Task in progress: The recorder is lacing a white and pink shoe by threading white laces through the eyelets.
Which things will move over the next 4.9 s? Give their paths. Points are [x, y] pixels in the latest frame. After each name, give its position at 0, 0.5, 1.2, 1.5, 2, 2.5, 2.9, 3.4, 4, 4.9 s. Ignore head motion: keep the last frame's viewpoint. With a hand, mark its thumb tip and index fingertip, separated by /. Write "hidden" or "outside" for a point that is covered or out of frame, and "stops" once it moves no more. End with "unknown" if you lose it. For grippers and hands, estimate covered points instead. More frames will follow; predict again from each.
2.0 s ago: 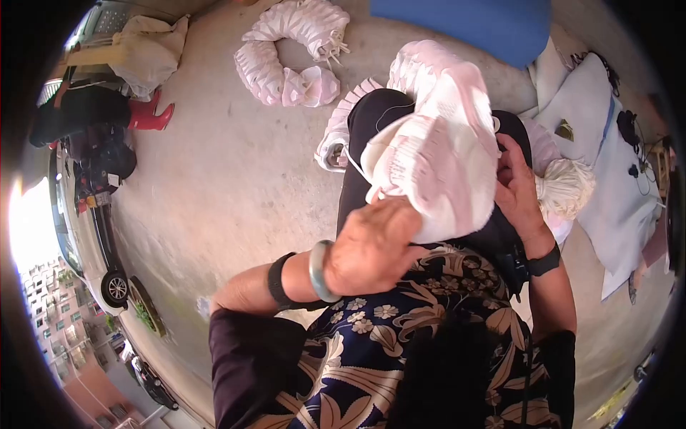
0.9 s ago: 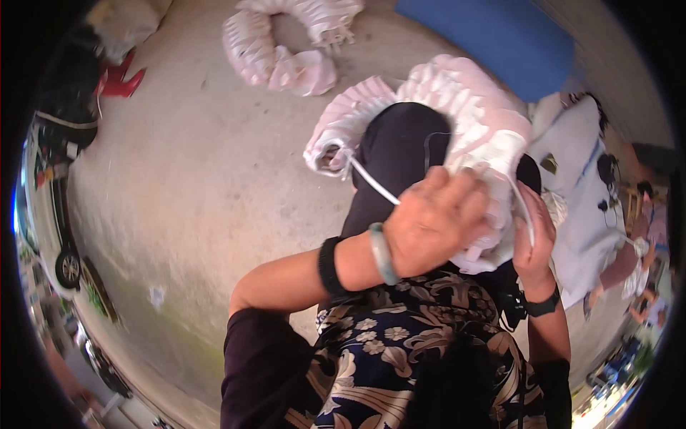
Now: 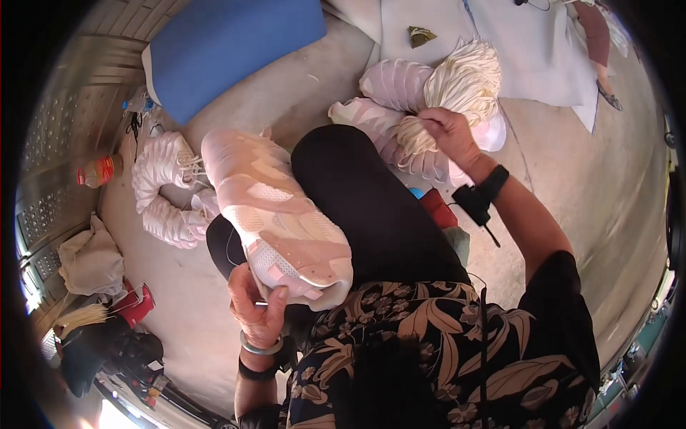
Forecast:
white and pink shoe upper: [300, 257] [297, 254] [299, 257] [270, 251] [270, 251] [270, 251] [270, 251] [270, 251] [270, 251] [276, 243]
white shoelace: hidden hidden [406, 91] [397, 180] [394, 266] [273, 224] [306, 226] [284, 246] [301, 213] [268, 223]
bundle of white shoelaces: [461, 91] [458, 93] [461, 77] [459, 86] [452, 87] stops
left hand: [283, 288]/[249, 263] [282, 290]/[249, 268] [255, 278]/[236, 244] [266, 362]/[240, 195] [234, 385]/[238, 364] [209, 339]/[207, 342] [253, 296]/[250, 296] [270, 277]/[265, 274] [271, 268]/[266, 263] [265, 233]/[253, 231]
right hand: [416, 131]/[414, 121] [412, 143]/[411, 140] [362, 146]/[357, 132] [302, 263]/[282, 230] outside outside [405, 89]/[390, 71] [309, 220]/[313, 215] [345, 155]/[335, 144] [288, 218]/[277, 213]

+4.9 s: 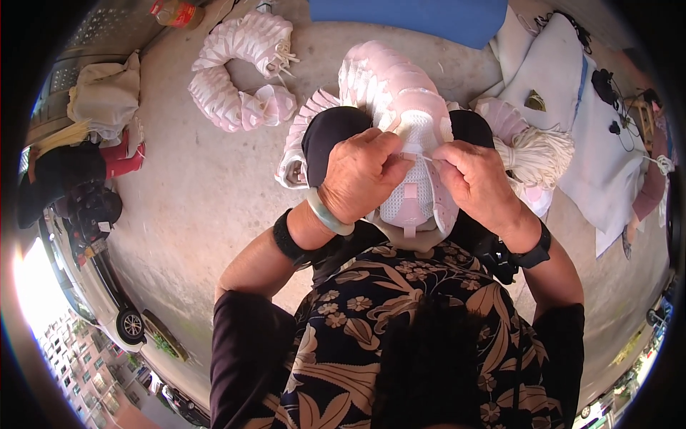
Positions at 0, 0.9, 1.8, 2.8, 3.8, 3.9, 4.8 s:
white shoelace: [418, 157] [420, 154] [417, 155] [410, 156] [418, 148] [418, 147] [375, 140]
left hand: [404, 162]/[397, 153] [408, 160]/[396, 151] [405, 159]/[396, 151] [400, 164]/[396, 155] [406, 154]/[407, 139] [406, 155]/[410, 140] [226, 149]/[227, 154]
right hand: [443, 166]/[437, 156] [440, 160]/[439, 156] [437, 163]/[435, 155] [425, 159]/[424, 151] [422, 214]/[434, 146] [423, 216]/[433, 147] [435, 210]/[451, 147]

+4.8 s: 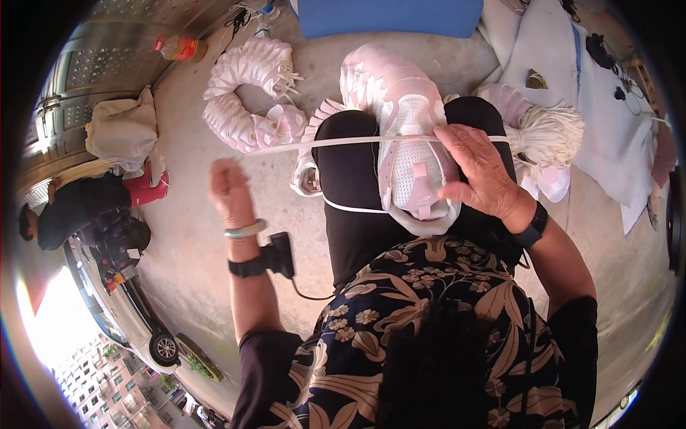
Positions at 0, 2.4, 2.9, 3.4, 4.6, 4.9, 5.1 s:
white shoelace: [375, 139] [398, 127] [414, 138] [425, 133] [409, 137] [405, 138] [401, 139]
left hand: [238, 164]/[239, 168] [66, 196]/[66, 190] [380, 180]/[372, 179] [411, 170]/[414, 159] [278, 131]/[289, 131] [354, 140]/[363, 141] [378, 139]/[385, 143]

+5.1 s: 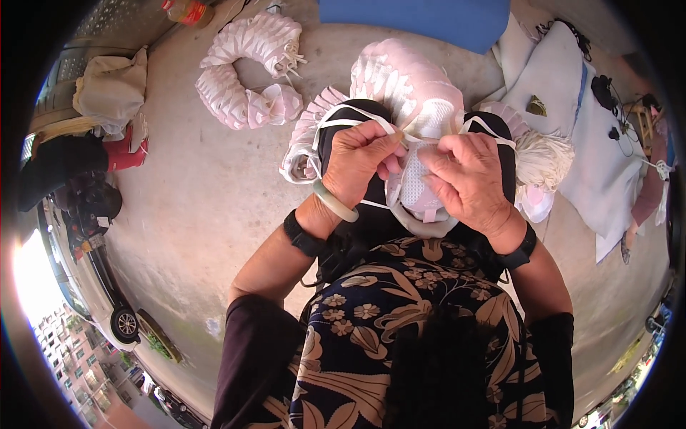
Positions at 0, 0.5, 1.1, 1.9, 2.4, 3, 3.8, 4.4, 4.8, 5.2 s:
white shoelace: [420, 139] [415, 130] [421, 124] [414, 126] [414, 132] [414, 130] [429, 146] [433, 146] [431, 142] [445, 146]
left hand: [395, 135]/[402, 140] [402, 128]/[400, 140] [411, 131]/[403, 125] [399, 160]/[393, 147] [400, 150]/[404, 142] [404, 151]/[402, 124] [401, 125]/[416, 113] [400, 121]/[404, 118] [407, 142]/[411, 130] [419, 147]/[424, 139]
right hand: [433, 176]/[432, 156] [426, 179]/[429, 139] [434, 162]/[431, 135] [417, 157]/[422, 139] [419, 154]/[424, 141] [439, 166]/[438, 161] [499, 201]/[503, 192] [465, 194]/[473, 192] [503, 289]/[503, 286] [495, 197]/[500, 190]

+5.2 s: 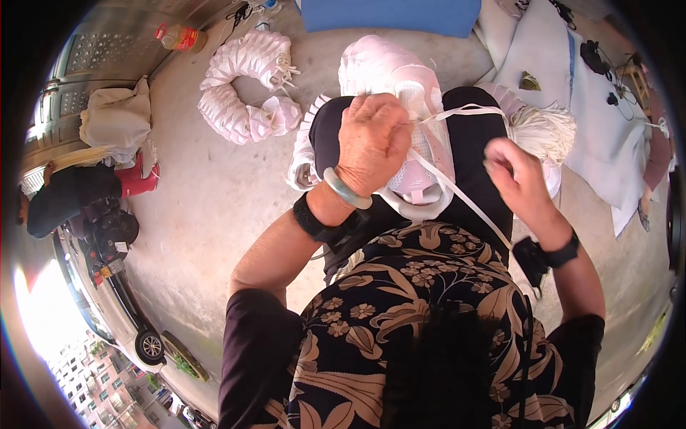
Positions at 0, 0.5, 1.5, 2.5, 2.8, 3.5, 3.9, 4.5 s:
white shoelace: [427, 121] [429, 121] [430, 117] [405, 125] [408, 122] [423, 116] stops
left hand: [401, 126]/[404, 117] [409, 139]/[414, 133] [413, 119]/[411, 114] [232, 221]/[232, 230] [275, 179]/[271, 179] [397, 133]/[384, 131] [395, 137]/[388, 136] [393, 138]/[388, 136]
right hand: [489, 166]/[493, 159] [425, 162]/[438, 107] [443, 122]/[442, 119] [438, 145]/[451, 98] [442, 105]/[445, 106] [456, 97]/[451, 94] [450, 101]/[438, 106] [464, 93]/[446, 90]

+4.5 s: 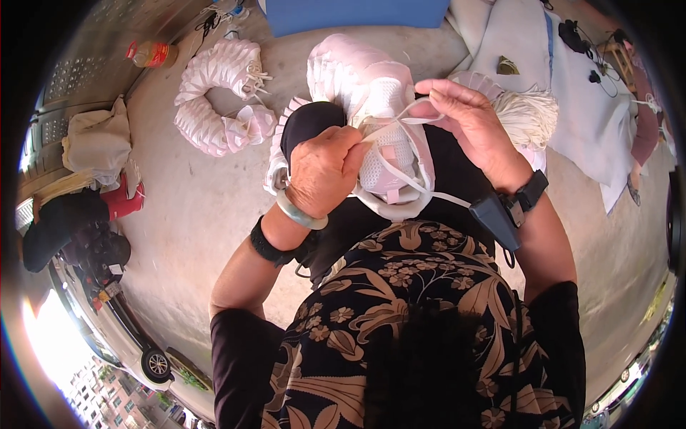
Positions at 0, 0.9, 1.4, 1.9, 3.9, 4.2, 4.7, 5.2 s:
white and pink shoe upper: [390, 148] [389, 146] [399, 138] [398, 147] stops
white shoelace: [394, 122] [381, 142] [395, 140] [388, 130] [383, 125] [376, 128] [403, 132] [417, 111]
left hand: [363, 146]/[358, 144] [285, 249]/[282, 250] [310, 212]/[310, 206] [256, 200]/[258, 190] [142, 242]/[141, 248] [145, 237]/[147, 232] [237, 126]/[240, 109] [379, 116]/[406, 96]
right hand: [435, 92]/[416, 89] [410, 149]/[413, 104] [447, 160]/[443, 127] [456, 186]/[457, 162] [624, 158]/[627, 157] [622, 157]/[621, 154] [479, 135]/[465, 130] [429, 125]/[419, 121]

